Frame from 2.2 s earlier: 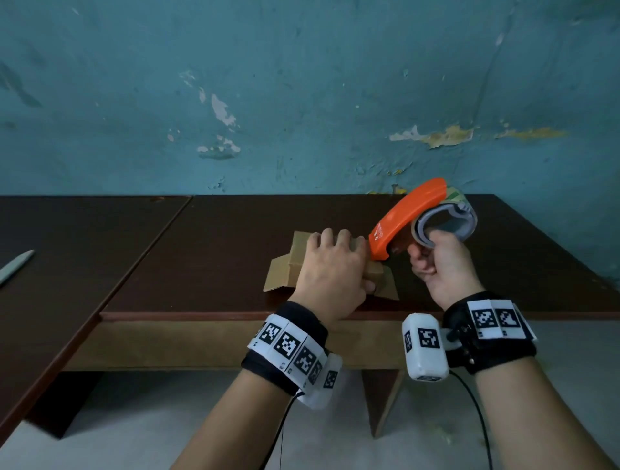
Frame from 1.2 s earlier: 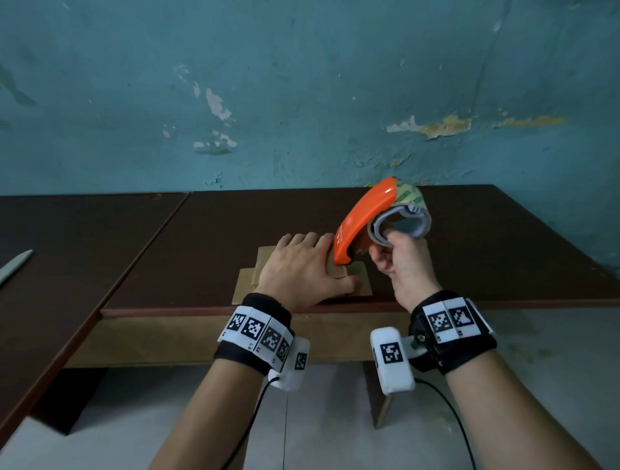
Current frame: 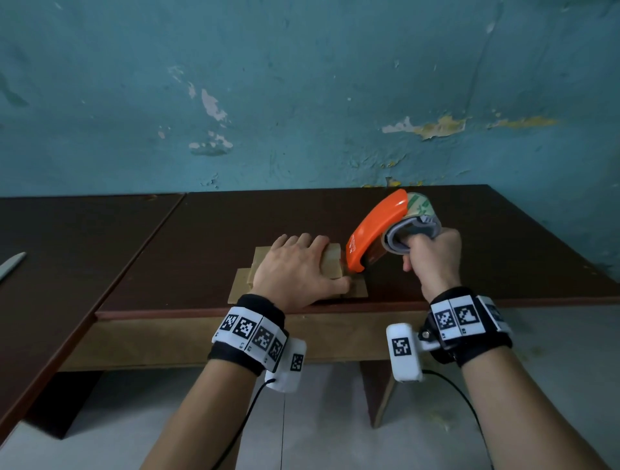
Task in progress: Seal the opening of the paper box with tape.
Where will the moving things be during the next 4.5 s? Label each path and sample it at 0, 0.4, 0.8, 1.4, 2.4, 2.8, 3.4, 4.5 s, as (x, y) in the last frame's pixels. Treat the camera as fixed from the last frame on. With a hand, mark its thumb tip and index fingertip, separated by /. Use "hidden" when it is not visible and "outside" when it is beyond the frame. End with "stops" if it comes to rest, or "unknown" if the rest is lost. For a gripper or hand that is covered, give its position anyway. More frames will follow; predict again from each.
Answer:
orange tape dispenser with tape roll: (395, 227) (388, 223) (406, 217) (415, 222) (387, 233) (378, 230) (372, 231) (392, 229)
left hand: (351, 277)/(329, 236) (352, 277)/(346, 222) (352, 275)/(346, 231) (351, 274)/(345, 233) (359, 288)/(335, 233) (359, 289)/(335, 236) (358, 289)/(334, 239) (355, 285)/(342, 223)
right hand: (408, 246)/(403, 247) (388, 231)/(385, 238) (407, 233)/(407, 231) (424, 239)/(424, 238) (392, 244)/(387, 243) (386, 240)/(380, 240) (380, 243)/(381, 236) (409, 251)/(403, 221)

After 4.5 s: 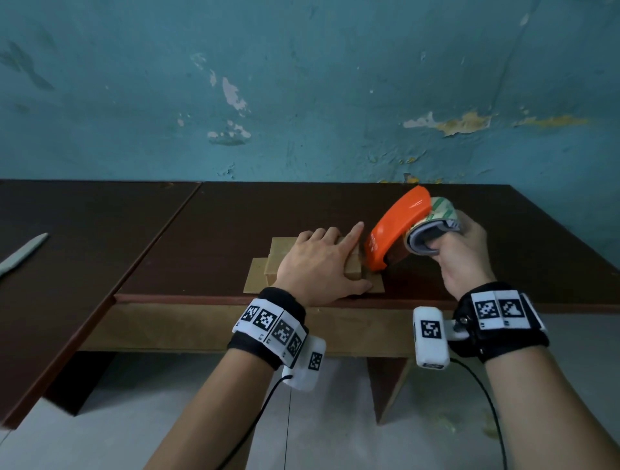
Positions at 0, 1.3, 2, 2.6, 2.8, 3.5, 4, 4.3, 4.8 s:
orange tape dispenser with tape roll: (413, 226) (413, 239) (368, 228) (440, 221) (442, 229) (427, 234) (422, 235) (428, 241) (428, 241)
left hand: (372, 280)/(361, 217) (368, 282)/(343, 229) (370, 284)/(340, 241) (367, 285)/(344, 236) (368, 285)/(345, 236) (370, 285)/(346, 233) (370, 284)/(346, 231) (370, 285)/(345, 236) (370, 285)/(344, 237)
right hand: (429, 248)/(425, 218) (414, 213)/(412, 205) (349, 214)/(347, 209) (445, 188)/(456, 185) (462, 190)/(461, 204) (439, 245)/(446, 219) (428, 225)/(432, 211) (372, 247)/(363, 249) (364, 256)/(373, 244)

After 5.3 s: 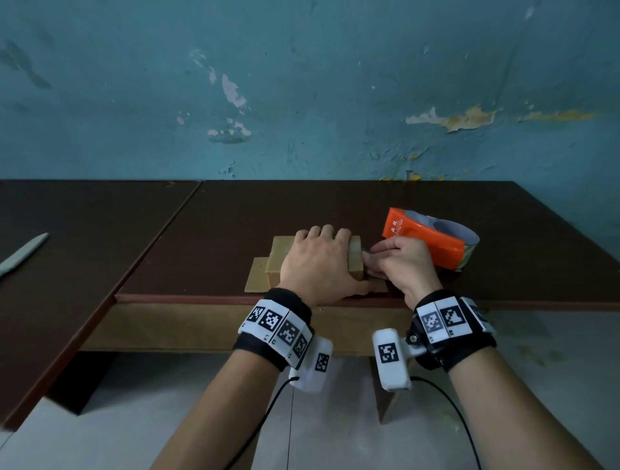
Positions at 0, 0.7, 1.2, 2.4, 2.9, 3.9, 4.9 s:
small brown cardboard box: (315, 262) (315, 261) (315, 262) (309, 251) (309, 204) (336, 262) (331, 259)
left hand: (374, 283)/(347, 236) (371, 284)/(346, 238) (371, 283)/(346, 238) (370, 274)/(346, 216) (322, 178)/(282, 158) (298, 230)/(304, 228) (302, 244)/(327, 217)
right hand: (360, 257)/(370, 250) (363, 251)/(369, 245) (363, 254)/(366, 246) (382, 237)/(382, 232) (393, 210)/(382, 216) (351, 234)/(366, 222) (360, 241)/(359, 201)

